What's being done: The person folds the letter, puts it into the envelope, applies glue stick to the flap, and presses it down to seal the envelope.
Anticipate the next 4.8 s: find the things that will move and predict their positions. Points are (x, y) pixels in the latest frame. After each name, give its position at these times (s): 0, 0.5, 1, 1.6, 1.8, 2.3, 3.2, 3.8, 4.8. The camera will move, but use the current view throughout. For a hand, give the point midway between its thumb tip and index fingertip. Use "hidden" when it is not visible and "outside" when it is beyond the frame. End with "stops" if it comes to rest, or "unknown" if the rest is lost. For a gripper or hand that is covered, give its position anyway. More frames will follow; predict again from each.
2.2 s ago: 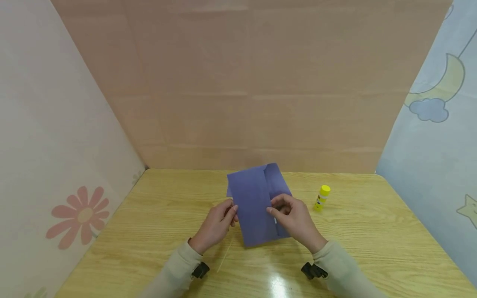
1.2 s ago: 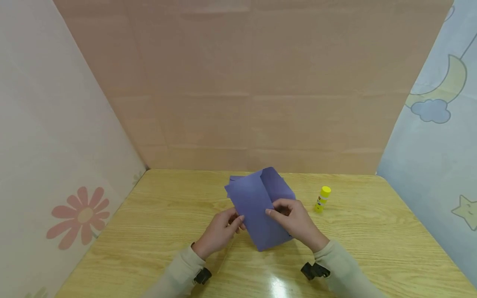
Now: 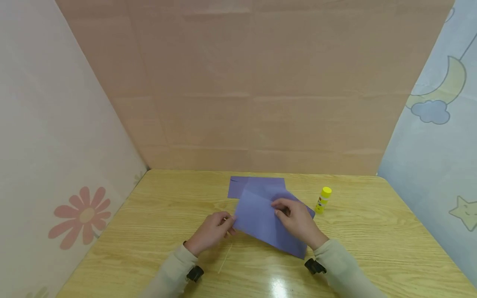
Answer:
purple envelope: (270, 223) (267, 233) (255, 230) stops
right hand: (276, 211) (268, 224) (260, 230) (267, 228) (275, 225) (281, 227) (282, 227) (286, 230) (288, 228)

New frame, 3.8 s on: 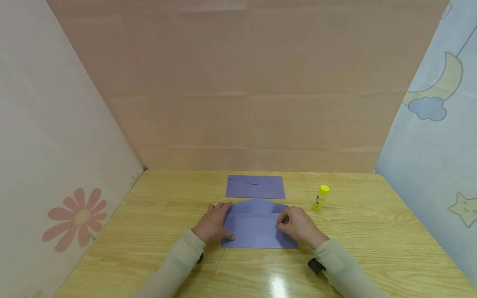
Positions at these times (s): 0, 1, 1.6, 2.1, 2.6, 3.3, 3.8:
yellow glue stick: (320, 199) (320, 199) (320, 199) (320, 199) (313, 198) (264, 228) (263, 229)
yellow glue stick cap: (324, 189) (324, 189) (324, 189) (324, 189) (315, 188) (252, 213) (252, 215)
left hand: (236, 224) (236, 225) (236, 224) (236, 226) (249, 226) (262, 218) (262, 221)
right hand: (285, 228) (287, 227) (299, 224) (323, 219) (314, 201) (263, 235) (265, 237)

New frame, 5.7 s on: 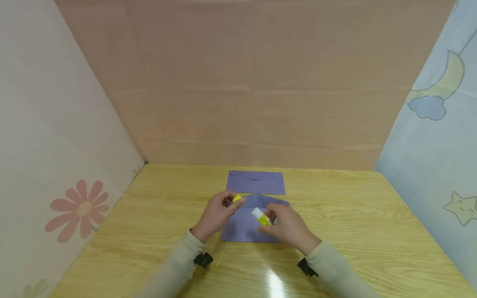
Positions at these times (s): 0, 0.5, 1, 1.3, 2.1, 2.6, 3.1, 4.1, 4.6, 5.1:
purple envelope: (253, 225) (253, 225) (253, 225) (253, 225) (257, 230) (263, 227) stops
yellow glue stick: (265, 220) (264, 209) (250, 201) (236, 202) (237, 207) (246, 210) (253, 210) (285, 210) (298, 204) (295, 201)
yellow glue stick cap: (237, 199) (214, 212) (212, 215) stops
left hand: (248, 205) (217, 216) (225, 228) (240, 250) (242, 256) (244, 255) (247, 254) (247, 255) (247, 253) (224, 221)
right hand: (266, 228) (264, 213) (250, 206) (236, 208) (238, 213) (247, 216) (254, 216) (288, 214) (299, 210) (299, 205)

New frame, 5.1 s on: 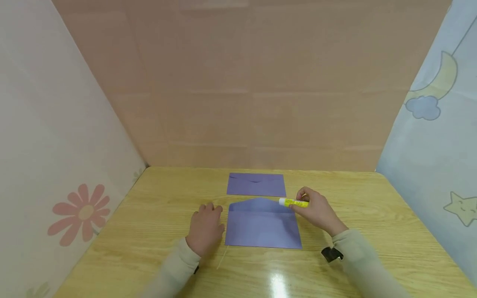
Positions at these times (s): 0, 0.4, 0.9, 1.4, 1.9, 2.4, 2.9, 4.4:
yellow glue stick: (294, 203) (288, 205) (278, 209) (265, 216) (264, 218) (264, 221) (265, 223) (299, 198)
yellow glue stick cap: (211, 219) (211, 219) (229, 210) (244, 211) (247, 212) (248, 217) (249, 219) (298, 189)
left hand: (223, 223) (210, 225) (230, 215) (247, 216) (250, 218) (251, 222) (251, 225) (243, 226)
right hand: (299, 206) (296, 212) (280, 212) (265, 218) (264, 222) (264, 225) (264, 228) (302, 203)

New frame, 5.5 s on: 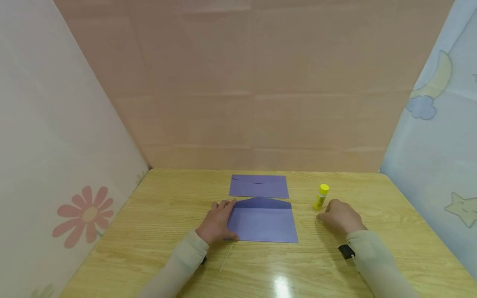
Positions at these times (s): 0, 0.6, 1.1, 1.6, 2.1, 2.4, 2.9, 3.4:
left hand: (240, 223) (243, 232) (256, 236) (265, 238) (257, 238) (256, 237) (247, 233) (241, 226)
right hand: (329, 219) (293, 220) (285, 226) (277, 232) (272, 233) (272, 234) (286, 233) (288, 227)

